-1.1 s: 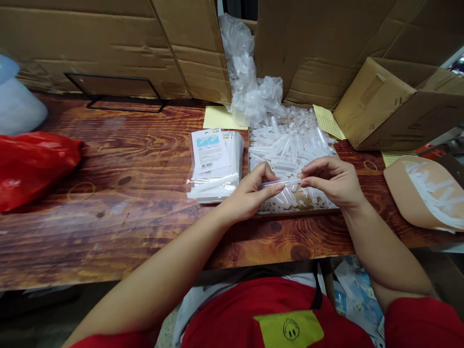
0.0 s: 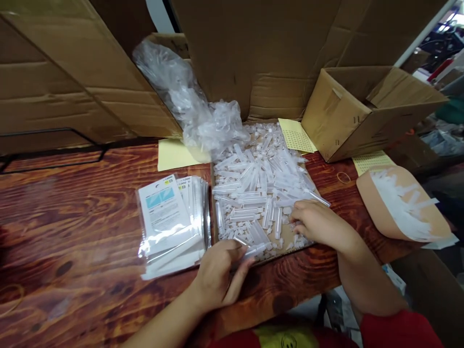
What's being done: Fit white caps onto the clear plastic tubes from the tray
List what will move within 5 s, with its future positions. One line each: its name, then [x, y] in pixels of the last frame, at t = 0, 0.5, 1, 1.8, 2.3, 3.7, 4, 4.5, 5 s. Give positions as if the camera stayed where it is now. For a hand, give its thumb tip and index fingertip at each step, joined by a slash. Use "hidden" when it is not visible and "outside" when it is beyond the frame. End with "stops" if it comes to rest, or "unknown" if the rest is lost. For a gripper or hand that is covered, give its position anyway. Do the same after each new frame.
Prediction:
clear plastic tube: [254, 251] [253, 244] [251, 254] [247, 249] [252, 258] [238, 237] [226, 239] [227, 246] [231, 246]
left hand: [245, 258]/[246, 259] [243, 251]/[240, 250] [250, 258]/[244, 253] [248, 255]/[238, 251] [253, 264]/[245, 271] [247, 240]/[251, 233] [236, 243]/[242, 234] [242, 245]/[233, 237] [240, 245]/[231, 238]
right hand: [294, 226]/[294, 227] [271, 243]/[265, 240] [264, 251]/[267, 252] [258, 251]/[259, 244] [256, 254]/[270, 260] [273, 232]/[267, 236] [269, 231]/[266, 233] [261, 255]/[261, 258] [264, 249]/[266, 262]

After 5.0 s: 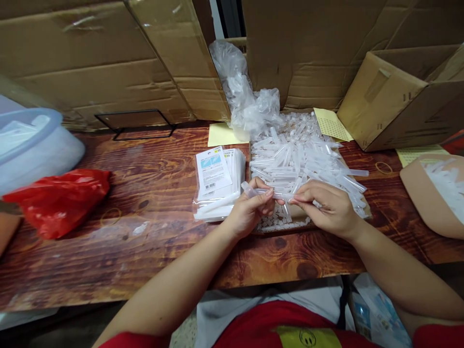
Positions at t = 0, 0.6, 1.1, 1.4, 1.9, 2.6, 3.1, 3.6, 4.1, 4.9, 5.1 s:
clear plastic tube: [267, 193] [265, 198] [258, 188] [260, 191] [262, 194] [267, 193] [277, 197] [312, 178] hidden hidden hidden
clear plastic tube: hidden hidden hidden hidden hidden hidden hidden [272, 211] [277, 207] [283, 198] [284, 197]
left hand: [276, 191]/[265, 192] [277, 196]/[266, 196] [271, 185]/[263, 188] [276, 190]/[268, 190] [278, 193]/[269, 192] [280, 193]/[269, 194] [282, 196]/[271, 197] [286, 210]/[275, 189] [282, 213]/[279, 208] [285, 204]/[293, 190] [285, 204]/[291, 193]
right hand: [296, 202]/[297, 210] [287, 205]/[296, 211] [318, 181]/[317, 184] [313, 203]/[316, 203] [305, 192]/[302, 187] [292, 199]/[293, 192] [290, 201]/[291, 195] [310, 173]/[316, 180] [309, 183]/[306, 185] [303, 207]/[293, 210] [301, 191]/[297, 189]

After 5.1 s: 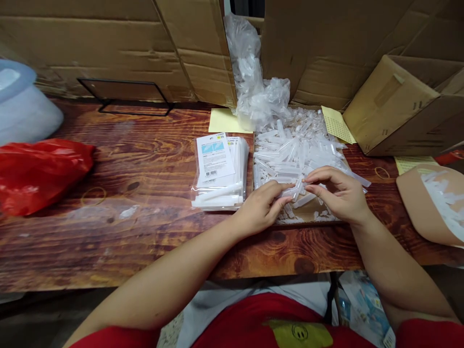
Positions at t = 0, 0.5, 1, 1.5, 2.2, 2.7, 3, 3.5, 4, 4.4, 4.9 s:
clear plastic tube: [291, 191] [289, 193] [293, 191] [285, 188] [289, 190] [293, 191] [292, 195] [288, 195] [291, 198] [330, 154] [324, 159]
left hand: [291, 199]/[297, 188] [290, 198]/[291, 197] [293, 199]/[299, 188] [284, 195]/[294, 174] [284, 196]/[282, 191] [287, 201]/[285, 195] [287, 202]/[284, 198] [288, 201]/[284, 200] [285, 204]/[283, 203] [280, 196]/[286, 182] [279, 207]/[290, 204]
right hand: [309, 186]/[306, 184] [300, 190]/[301, 188] [301, 190]/[307, 194] [316, 198]/[317, 198] [306, 187]/[296, 180] [300, 190]/[298, 183] [299, 194]/[299, 193] [299, 200]/[295, 192] [295, 197]/[299, 207] [341, 158]/[340, 158] [331, 169]/[330, 160]

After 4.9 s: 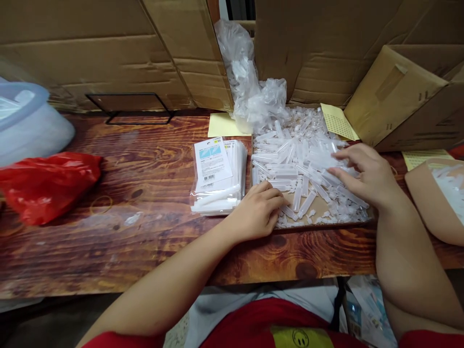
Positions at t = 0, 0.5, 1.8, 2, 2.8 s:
clear plastic tube: hidden [288, 206] [283, 194] [285, 193] [285, 190]
left hand: [278, 210]/[289, 206] [280, 206]/[283, 203] [281, 197]/[278, 201] [285, 197]/[280, 197] [283, 193]/[278, 194]
right hand: [330, 169]/[329, 159] [312, 210]/[309, 215] [296, 189]/[295, 189] [296, 190]/[298, 188] [309, 185]/[304, 181]

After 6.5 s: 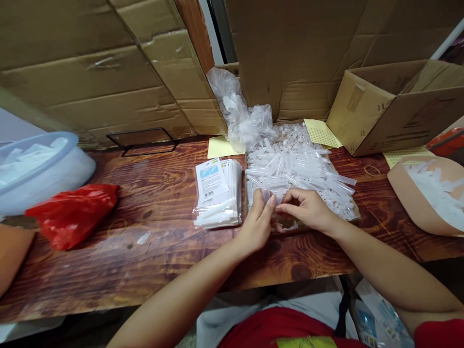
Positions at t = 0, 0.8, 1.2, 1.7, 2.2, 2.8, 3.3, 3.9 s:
clear plastic tube: [268, 196] [255, 198] [262, 201] [264, 210] [261, 197] [266, 202] [269, 200] [269, 200]
left hand: [275, 196]/[272, 199] [262, 190]/[256, 206] [266, 193]/[260, 208] [265, 192]/[257, 210] [268, 194]/[263, 207] [274, 200]/[265, 199] [273, 204]/[266, 201] [274, 205]/[269, 204]
right hand: [276, 205]/[284, 208] [285, 192]/[280, 190] [277, 204]/[282, 200] [272, 212]/[278, 211] [294, 190]/[294, 186] [318, 210]/[326, 208] [314, 210]/[305, 215] [303, 192]/[302, 195]

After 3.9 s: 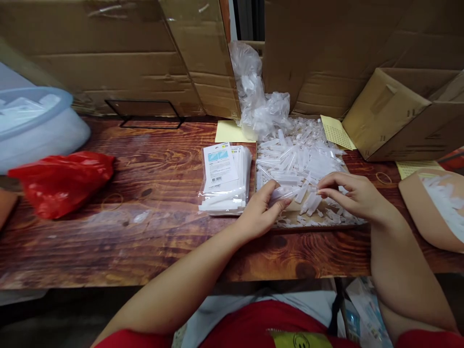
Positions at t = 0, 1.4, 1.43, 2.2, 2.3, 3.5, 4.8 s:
clear plastic tube: [283, 193] [291, 197] [292, 196] [294, 199] [293, 199] [324, 156] hidden
clear plastic tube: hidden hidden hidden hidden hidden [279, 181] [295, 199]
left hand: [288, 199]/[283, 198] [294, 199]/[280, 201] [294, 199]/[280, 201] [298, 202]/[284, 202] [297, 202]/[283, 202] [279, 186]/[276, 181] [292, 203]/[293, 199]
right hand: [320, 190]/[318, 193] [307, 193]/[306, 198] [306, 195]/[304, 196] [299, 200]/[299, 197] [302, 195]/[304, 205] [330, 164]/[331, 158] [314, 196]/[312, 189]

